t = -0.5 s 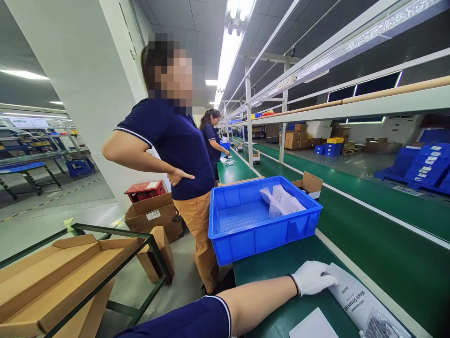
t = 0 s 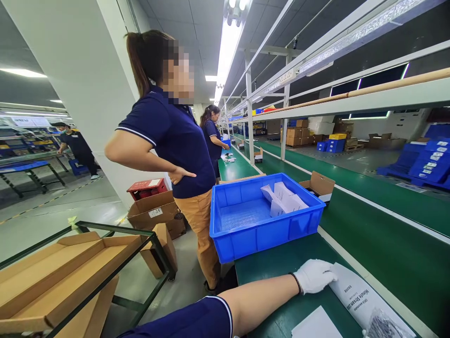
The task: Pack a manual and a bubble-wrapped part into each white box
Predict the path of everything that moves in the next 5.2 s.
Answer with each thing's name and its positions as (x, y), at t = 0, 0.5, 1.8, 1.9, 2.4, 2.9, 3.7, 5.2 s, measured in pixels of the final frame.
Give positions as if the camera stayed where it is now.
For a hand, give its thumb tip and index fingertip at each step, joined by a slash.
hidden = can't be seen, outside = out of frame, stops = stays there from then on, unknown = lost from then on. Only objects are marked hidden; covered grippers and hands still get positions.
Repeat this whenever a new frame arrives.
white printed manual: (359, 299) (354, 281) (345, 279) (341, 267) (352, 220) outside stops
bubble-wrapped dark part: hidden outside (341, 215) (339, 212) hidden hidden hidden hidden
white printed manual: (316, 327) (316, 327) (316, 327) (316, 327) (316, 327) (316, 327) (345, 278) (332, 259)
left hand: (337, 279)/(339, 277) (326, 267)/(331, 269) (324, 262)/(333, 260) (320, 256)/(328, 248) (314, 241)/(316, 238) (323, 253)/(329, 248) (328, 258)/(336, 290) (330, 268)/(337, 264)

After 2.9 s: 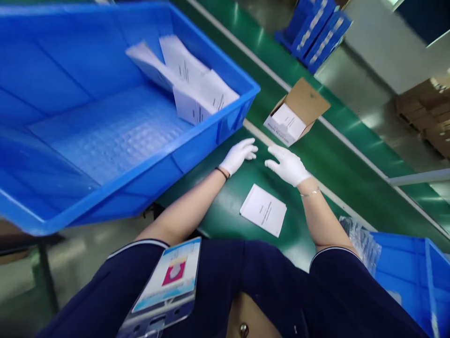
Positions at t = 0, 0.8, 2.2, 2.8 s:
white printed manual: (264, 209) (283, 172) (276, 162) (275, 163)
left hand: (253, 150)/(254, 142) (263, 156)/(264, 175) (265, 164)/(266, 156) (262, 168)/(262, 160)
right hand: (266, 164)/(267, 150) (285, 187)/(280, 175) unknown

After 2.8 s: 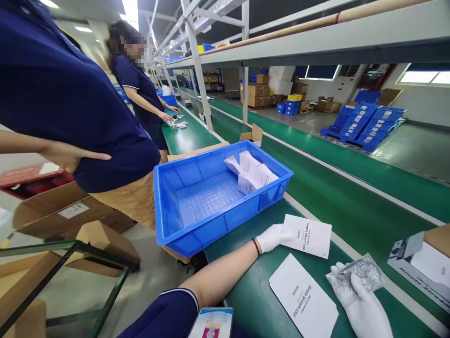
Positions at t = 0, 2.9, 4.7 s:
white printed manual: (307, 236) hidden (281, 214)
bubble-wrapped dark part: (355, 277) (349, 273) (305, 188)
right hand: (340, 283)/(336, 268) (350, 269)/(344, 263) (284, 218)/(282, 205)

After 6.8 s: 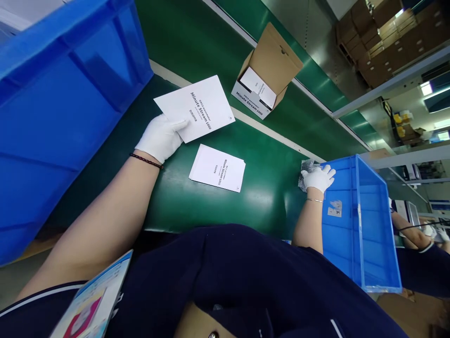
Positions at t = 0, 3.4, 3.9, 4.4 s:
bubble-wrapped dark part: (309, 174) (243, 139) hidden hidden
right hand: (304, 171)/(312, 171) (242, 135)/(236, 130) unknown

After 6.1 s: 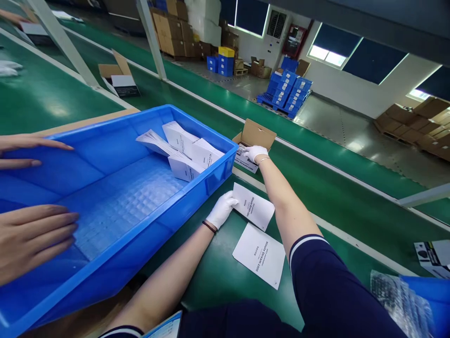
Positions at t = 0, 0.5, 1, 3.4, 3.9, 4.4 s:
white printed manual: (253, 206) (251, 188) (267, 164) (329, 208) stops
bubble-wrapped dark part: (244, 153) (255, 161) hidden hidden hidden hidden
white printed manual: (259, 254) (259, 254) (259, 254) (251, 202) (248, 194) (253, 201)
bubble-wrapped dark part: hidden hidden hidden (375, 280) (326, 223) (301, 220)
left hand: (240, 201)/(243, 194) (239, 192)/(240, 182) (235, 194)/(237, 188) (253, 210)/(253, 202) (243, 200)/(246, 196) (245, 211)/(251, 203)
right hand: (245, 150)/(245, 148) (244, 201)/(238, 190) (251, 165)/(255, 160) (367, 276)/(369, 274) (319, 222)/(311, 214) (298, 221)/(295, 218)

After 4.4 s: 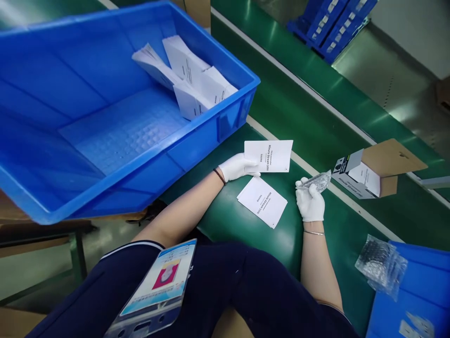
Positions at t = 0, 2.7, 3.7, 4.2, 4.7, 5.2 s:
white printed manual: (268, 156) (276, 153) (273, 159) (272, 142) (292, 118) (297, 129)
bubble-wrapped dark part: (314, 182) (318, 188) (266, 103) (278, 109) hidden hidden
left hand: (259, 164)/(265, 158) (267, 158)/(267, 147) (259, 157)/(260, 141) (253, 143)/(250, 130) (255, 144)/(257, 138) (253, 146)/(256, 139)
right hand: (312, 183)/(309, 180) (305, 188)/(299, 183) (269, 93)/(269, 93) (259, 156)/(252, 142) (274, 123)/(281, 111) (255, 213)/(256, 193)

